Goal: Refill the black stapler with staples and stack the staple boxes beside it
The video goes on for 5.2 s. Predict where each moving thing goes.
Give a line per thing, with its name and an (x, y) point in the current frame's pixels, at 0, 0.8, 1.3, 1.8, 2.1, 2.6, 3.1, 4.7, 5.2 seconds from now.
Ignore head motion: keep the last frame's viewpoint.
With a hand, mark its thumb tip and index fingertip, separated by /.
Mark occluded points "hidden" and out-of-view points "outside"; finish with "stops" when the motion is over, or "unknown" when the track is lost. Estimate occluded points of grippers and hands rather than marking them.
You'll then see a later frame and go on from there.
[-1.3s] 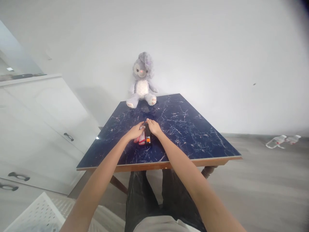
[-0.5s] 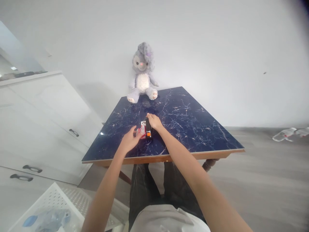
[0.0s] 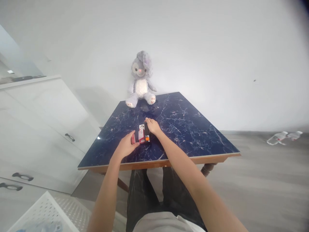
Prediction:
red and white staple box: (133, 139) (141, 134) (140, 134) (140, 136) (140, 138) (141, 137) (142, 137) stops
red and white staple box: (141, 135) hidden hidden (141, 140) (142, 143) stops
left hand: (139, 142)/(136, 130) (141, 137)/(144, 128) (142, 140)/(142, 134) (143, 143)/(138, 129) (144, 144)/(140, 130) (144, 144)/(139, 130) (145, 143)/(143, 132) (145, 146)/(139, 130) (143, 147)/(143, 131)
right hand: (147, 118)/(144, 123) (148, 117)/(144, 123) (147, 117)/(144, 124) (146, 118)/(144, 124) (145, 118)/(142, 126) (144, 118)/(142, 128) (145, 118)/(142, 127) (150, 126)/(149, 127) (152, 149)/(150, 136)

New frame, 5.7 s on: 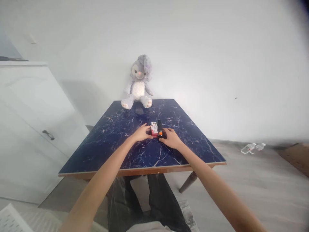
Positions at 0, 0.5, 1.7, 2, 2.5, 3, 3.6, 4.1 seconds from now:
black stapler with orange button: (160, 129) (171, 115) stops
red and white staple box: (154, 131) (166, 117) stops
red and white staple box: (155, 135) (167, 120) stops
red and white staple box: (154, 124) (161, 113) (163, 111) (164, 110) (165, 111) (124, 117) stops
left hand: (153, 138)/(155, 127) (168, 122)/(165, 117) (160, 113)/(162, 109) (162, 112)/(164, 110) (168, 120)/(166, 111) (170, 124)/(165, 116) (139, 124)/(138, 127) (137, 124)/(134, 121)
right hand: (160, 138)/(160, 129) (170, 122)/(173, 116) (171, 119)/(172, 116) (171, 119)/(172, 116) (171, 120)/(173, 113) (177, 119)/(177, 112) (158, 121)/(159, 124) (146, 125)/(150, 120)

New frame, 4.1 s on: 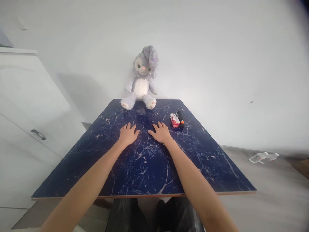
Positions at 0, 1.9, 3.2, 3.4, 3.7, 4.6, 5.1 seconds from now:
black stapler with orange button: (181, 119) (124, 125) (127, 127) (126, 127) (126, 127) (125, 127) (120, 128)
red and white staple box: (176, 121) (118, 125) (115, 126) (115, 126) (115, 126) (114, 127) (115, 119)
left hand: (139, 130)/(135, 125) (116, 121)/(117, 119) (118, 129)/(117, 123) (118, 129)/(117, 123) (118, 129)/(117, 122) (115, 129)/(115, 123) (113, 123)/(113, 120)
right hand: (149, 131)/(153, 124) (122, 136)/(124, 125) (139, 126)/(136, 119) (138, 127)/(135, 120) (136, 129)/(132, 120) (135, 130)/(134, 120) (130, 127)/(130, 117)

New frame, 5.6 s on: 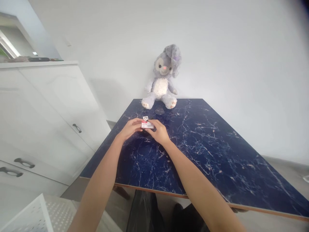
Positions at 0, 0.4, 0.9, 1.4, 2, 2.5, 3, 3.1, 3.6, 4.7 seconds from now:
black stapler with orange button: (146, 130) (146, 130) (146, 124) (147, 126) (147, 125) (146, 124) (157, 132) (163, 136) (165, 136) (170, 135)
red and white staple box: (147, 125) (144, 123) (137, 115) (136, 122) (146, 118) (139, 122) (146, 125) (148, 126) (158, 131) (158, 128)
red and white staple box: (139, 124) (139, 124) (139, 124) (143, 124) (148, 124) (154, 132) (166, 146) stops
red and white staple box: (145, 119) (145, 119) (145, 119) (145, 119) (145, 119) (145, 119) (159, 125) (165, 130) (168, 129) (168, 129)
left hand: (143, 124)/(144, 121) (139, 119)/(139, 118) (133, 117)/(134, 116) (140, 124)/(139, 121) (143, 119)/(142, 116) (139, 121)/(139, 119) (156, 127)/(160, 126) (160, 129)/(164, 129) (158, 130)/(161, 130) (157, 131)/(158, 131)
right hand: (147, 128)/(147, 121) (149, 127)/(149, 120) (150, 126)/(155, 114) (152, 130)/(154, 119) (147, 127)/(151, 116) (157, 134)/(153, 125) (170, 122)/(167, 118) (172, 124)/(167, 122) (172, 139)/(172, 136) (173, 140)/(178, 139)

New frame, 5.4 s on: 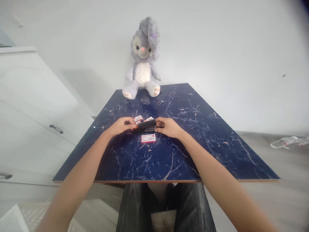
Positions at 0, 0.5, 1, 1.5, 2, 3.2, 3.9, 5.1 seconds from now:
black stapler with orange button: (147, 125) (145, 127) (144, 127) (146, 126) (141, 128) stops
red and white staple box: (138, 119) (137, 120) (137, 120) (137, 120) (137, 121) (138, 121) (141, 125) (143, 120)
left hand: (136, 126)/(134, 127) (136, 126)/(138, 118) (136, 126)/(138, 118) (135, 126)/(137, 118) (132, 119)/(134, 117) (136, 119)/(137, 118) (138, 121)/(140, 120) (136, 122)/(140, 116)
right hand: (156, 130)/(154, 125) (158, 130)/(157, 125) (155, 130)/(157, 126) (166, 127)/(166, 123) (152, 144)/(151, 138) (148, 130)/(146, 118) (150, 126)/(148, 128) (151, 124)/(150, 125)

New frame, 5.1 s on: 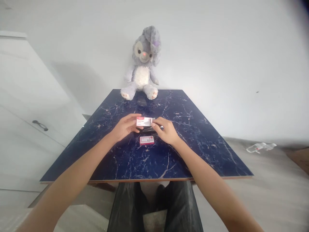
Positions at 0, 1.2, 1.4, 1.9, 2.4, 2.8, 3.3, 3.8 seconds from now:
red and white staple box: (144, 122) (141, 124) (135, 126) (129, 137) (127, 138) (126, 140) stops
strip of silver staples: hidden (152, 121) (160, 115) (164, 119) (161, 121) (160, 121) (159, 122) (155, 128)
left hand: (137, 123)/(141, 117) (138, 124)/(138, 122) (133, 121)/(133, 122) (133, 125)/(130, 130) (130, 122)/(131, 128) (131, 122)/(134, 128) (133, 124)/(132, 130) (134, 124)/(133, 130)
right hand: (152, 125)/(150, 127) (153, 125)/(150, 126) (159, 118)/(161, 112) (163, 119)/(167, 119) (161, 122)/(164, 122) (160, 122)/(161, 121) (159, 123)/(160, 120) (158, 128)/(157, 127)

